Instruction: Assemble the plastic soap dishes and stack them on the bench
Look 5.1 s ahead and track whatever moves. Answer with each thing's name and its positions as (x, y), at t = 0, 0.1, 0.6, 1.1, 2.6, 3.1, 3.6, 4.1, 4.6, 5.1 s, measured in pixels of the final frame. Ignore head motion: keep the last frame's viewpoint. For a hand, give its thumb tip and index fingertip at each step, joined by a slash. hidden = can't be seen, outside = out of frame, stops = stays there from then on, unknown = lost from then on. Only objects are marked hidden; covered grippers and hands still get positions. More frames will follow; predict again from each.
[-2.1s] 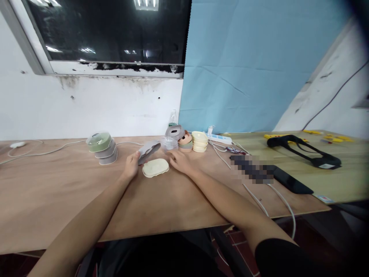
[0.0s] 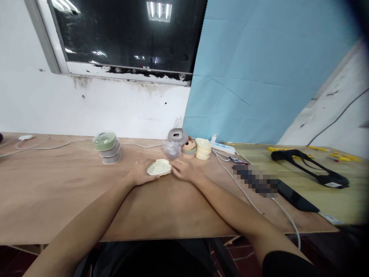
cream soap dish base: (159, 168) (160, 165) (169, 157) (207, 141) stops
clear plastic soap dish lid: (104, 138) (104, 138) (104, 138) (104, 138) (124, 134) (160, 166) (160, 163) (154, 158) (172, 145) (173, 145)
green slotted soap dish tray: (105, 142) (105, 142) (105, 142) (105, 142) (124, 138) (159, 169) (161, 169) (160, 173) (161, 171) (159, 167)
left hand: (158, 177)/(156, 161) (158, 175)/(156, 160) (156, 172)/(156, 158) (157, 171)/(157, 165) (127, 148)/(113, 138) (154, 179)/(154, 161) (152, 171)/(153, 157) (144, 154)/(145, 153) (157, 176)/(156, 163) (155, 174)/(153, 157)
right hand: (174, 167)/(169, 165) (176, 165)/(170, 162) (183, 155)/(182, 153) (213, 145)/(211, 149) unknown

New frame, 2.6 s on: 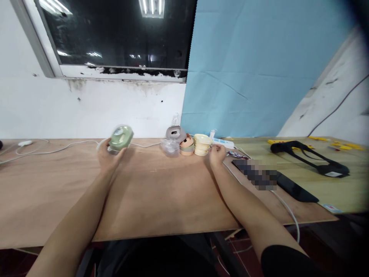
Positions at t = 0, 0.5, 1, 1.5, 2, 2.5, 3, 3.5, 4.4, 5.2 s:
clear plastic soap dish lid: (122, 135) (158, 165) (158, 162) (152, 158) (170, 143) stops
green slotted soap dish tray: (121, 139) (158, 168) (159, 168) (159, 172) (160, 170) (157, 166) (154, 162) (155, 161) (156, 161) (163, 152)
cream soap dish base: hidden (159, 178) (160, 175) (159, 180) (162, 178) (159, 175) (154, 167) (155, 165) (160, 169) (162, 172)
left hand: (125, 149)/(111, 139) (153, 178)/(153, 160) (151, 170)/(151, 156) (142, 154)/(144, 152) (157, 175)/(156, 162) (155, 173)/(152, 157) (148, 157)/(146, 156) (149, 158)/(148, 157) (154, 172)/(148, 153) unknown

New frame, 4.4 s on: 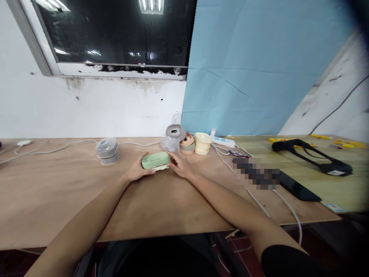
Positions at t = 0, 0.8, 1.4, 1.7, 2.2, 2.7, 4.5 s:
green slotted soap dish tray: (156, 160) (163, 151) (173, 131) stops
cream soap dish base: (160, 168) (162, 171) (163, 173) (162, 170) (156, 160) (188, 136) (202, 138)
right hand: (167, 164)/(166, 152) (174, 154)/(177, 150) (177, 124)/(181, 123) (176, 128)/(176, 126) (170, 165)/(167, 155) (198, 139)/(198, 139) (201, 146)/(207, 138)

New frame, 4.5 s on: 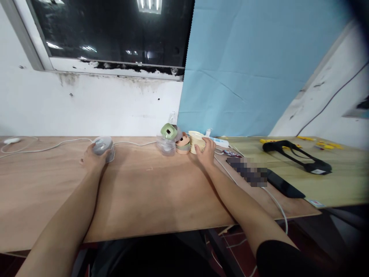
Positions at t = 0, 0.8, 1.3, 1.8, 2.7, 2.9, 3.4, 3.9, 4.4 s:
clear plastic soap dish lid: hidden (154, 163) (172, 136) (167, 136) (165, 139) stops
gray slotted soap dish tray: hidden (154, 167) (153, 166) (153, 167) (152, 166) (153, 166) (154, 163) (186, 156) (187, 159)
right hand: (196, 145)/(202, 138) (165, 172)/(160, 158) (185, 133)/(183, 132) (179, 125)/(178, 128) (161, 159)/(159, 155) (159, 171)/(157, 160) (160, 162)/(161, 157) (193, 146)/(190, 148) (194, 152)/(195, 157)

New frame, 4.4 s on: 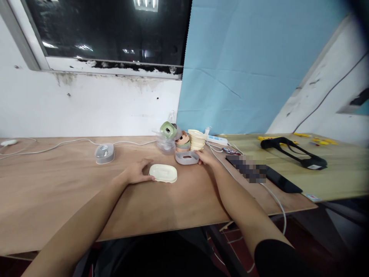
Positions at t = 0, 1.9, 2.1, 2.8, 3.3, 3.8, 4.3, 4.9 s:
cream soap dish base: (163, 173) (196, 158) (196, 157) (203, 159) stops
clear plastic soap dish lid: (104, 151) (137, 160) (139, 161) (154, 163) (163, 160) (157, 162) (154, 158) (154, 156)
gray slotted soap dish tray: (105, 155) (138, 164) (140, 165) (151, 167) (149, 169) (149, 168) (148, 168) (150, 169)
cream soap dish base: hidden (138, 170) (140, 172) (145, 175) (150, 178) (149, 177) (149, 176) (151, 179)
left hand: (153, 178)/(154, 161) (133, 158)/(134, 154) (138, 163)/(138, 155) (154, 176)/(155, 157) (151, 165)/(151, 156) (145, 159)/(141, 151) (143, 158)/(140, 160) (150, 177)/(150, 160)
right hand: (194, 151)/(194, 156) (195, 156)/(192, 157) (195, 153)/(191, 153) (166, 166)/(163, 157) (172, 155)/(174, 150) (166, 161)/(166, 156) (162, 161)/(163, 159) (160, 162)/(159, 158)

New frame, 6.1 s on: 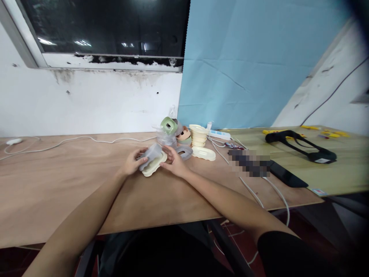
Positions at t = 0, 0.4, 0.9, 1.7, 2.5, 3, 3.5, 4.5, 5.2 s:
gray slotted soap dish tray: (150, 156) (147, 152) (151, 156) (155, 163) (159, 153) (180, 151) stops
cream soap dish base: (155, 164) (155, 163) (205, 143) (205, 152) (208, 152) (208, 152) (208, 152) (201, 152) (200, 152)
left hand: (148, 159)/(149, 150) (143, 152)/(148, 149) (150, 159)/(149, 150) (155, 173)/(155, 156) (159, 169)/(155, 149) (152, 167)/(149, 157) (152, 166)/(149, 153) (153, 168)/(154, 161) (153, 169)/(154, 163)
right hand: (161, 165)/(164, 146) (163, 162)/(163, 156) (217, 137)/(216, 139) (214, 145)/(217, 147) (168, 154)/(171, 153) (178, 155)/(175, 154) (179, 151)/(176, 146) (196, 148)/(197, 146) (202, 145)/(203, 148)

